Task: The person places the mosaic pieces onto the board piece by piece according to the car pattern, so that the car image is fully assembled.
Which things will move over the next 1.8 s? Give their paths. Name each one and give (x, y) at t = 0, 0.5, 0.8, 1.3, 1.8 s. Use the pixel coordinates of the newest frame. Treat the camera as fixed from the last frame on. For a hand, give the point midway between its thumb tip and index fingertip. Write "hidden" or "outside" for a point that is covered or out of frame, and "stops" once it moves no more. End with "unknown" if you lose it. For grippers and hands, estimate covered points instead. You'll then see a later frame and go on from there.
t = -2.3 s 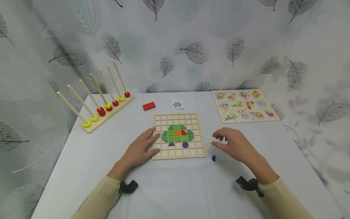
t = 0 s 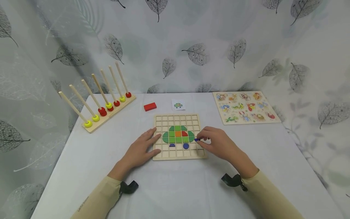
blue semicircle mosaic piece: (197, 140) (187, 140) (181, 141) (173, 145) hidden
right hand: (199, 143) (188, 144) (182, 144) (175, 148) unknown

